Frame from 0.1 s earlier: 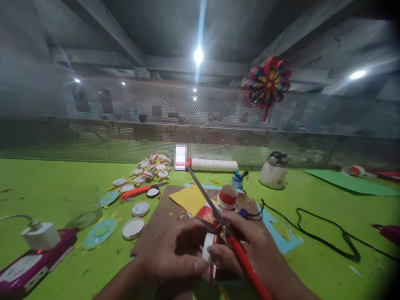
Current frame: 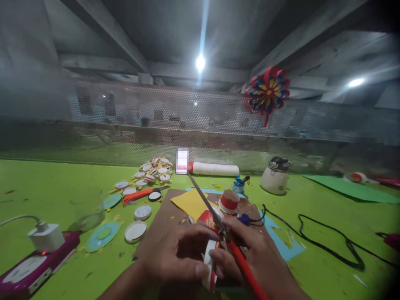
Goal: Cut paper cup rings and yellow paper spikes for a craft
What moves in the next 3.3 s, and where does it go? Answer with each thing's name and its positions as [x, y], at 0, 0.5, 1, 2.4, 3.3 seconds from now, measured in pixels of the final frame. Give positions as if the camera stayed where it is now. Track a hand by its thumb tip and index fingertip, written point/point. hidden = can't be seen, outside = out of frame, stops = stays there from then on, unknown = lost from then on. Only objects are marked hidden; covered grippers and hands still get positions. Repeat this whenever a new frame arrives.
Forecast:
white and red paper cup base: [211, 264] [191, 225] [173, 201] [178, 196] [163, 190]
scissors with red and yellow handles: [224, 232] [234, 220] [222, 226] [231, 224] [225, 268]
left hand: [213, 275]/[228, 246] [188, 221]/[197, 207] [172, 195]/[175, 188] [184, 202]/[178, 181] [159, 187]/[165, 185]
right hand: [215, 249]/[214, 230] [231, 229]/[223, 209] [228, 241]/[220, 219] [232, 237]/[222, 230] [239, 285]/[227, 273]

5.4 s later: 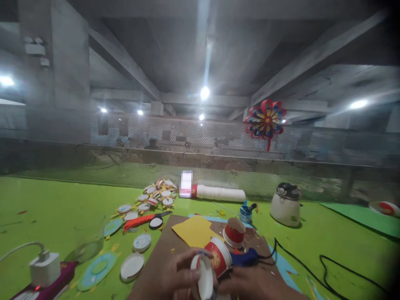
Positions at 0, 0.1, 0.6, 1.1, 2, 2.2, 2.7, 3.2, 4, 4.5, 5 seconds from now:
white and red paper cup base: [203, 277] [190, 256] [191, 235] [196, 240] [213, 255] [211, 251] [205, 245] [205, 244] [185, 229] [183, 227] [182, 225]
left hand: [198, 273]/[209, 258] [188, 249]/[199, 241] [190, 223]/[197, 220] [192, 230]/[202, 232] [217, 271]/[214, 238] [217, 271]/[210, 235] [208, 261]/[205, 230] [210, 261]/[206, 229] [178, 222]/[189, 219] [177, 223]/[186, 215] [175, 221]/[184, 212]
right hand: [225, 294]/[217, 284] [231, 239]/[222, 219] [221, 279]/[225, 289] [224, 259]/[219, 230] [217, 277]/[209, 237] [216, 280]/[215, 231] [217, 278]/[208, 252] [218, 268]/[209, 254] [219, 265]/[210, 259] [216, 267]/[209, 265] [218, 265]/[210, 263]

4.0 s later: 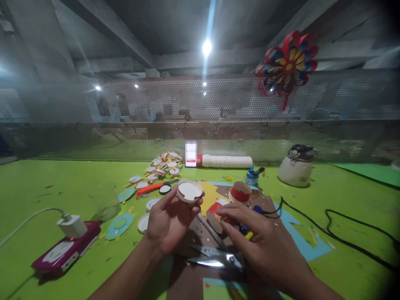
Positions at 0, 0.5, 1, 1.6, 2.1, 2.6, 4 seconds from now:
white and red paper cup base: [189, 193] [188, 191] [186, 190] [167, 177] [173, 191] [184, 195] [183, 195]
red paper cup with gold emblem: [218, 214] [218, 214] [218, 214] [218, 214] [218, 214] [218, 214] [233, 237]
left hand: [182, 187]/[193, 183] [181, 188]/[190, 180] [179, 187]/[188, 178] [163, 173]/[169, 170] [169, 184]/[172, 186] [181, 189]/[184, 188] [179, 187]/[185, 193]
right hand: [226, 222]/[216, 218] [223, 224]/[215, 223] [225, 222]/[217, 221] [228, 214]/[222, 220] [248, 192]/[247, 193] [245, 204]/[244, 197] [226, 217]/[224, 200]

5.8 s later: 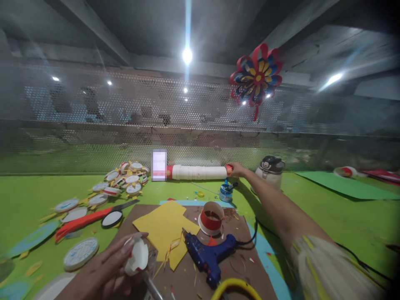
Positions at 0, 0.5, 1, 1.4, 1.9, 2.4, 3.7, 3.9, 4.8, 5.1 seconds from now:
white and red paper cup base: hidden hidden [138, 256] [128, 251] [124, 244] [124, 245] [161, 292] [162, 297] [125, 245] [135, 252]
red paper cup with gold emblem: [230, 170] [229, 171] [229, 176] [229, 182] stops

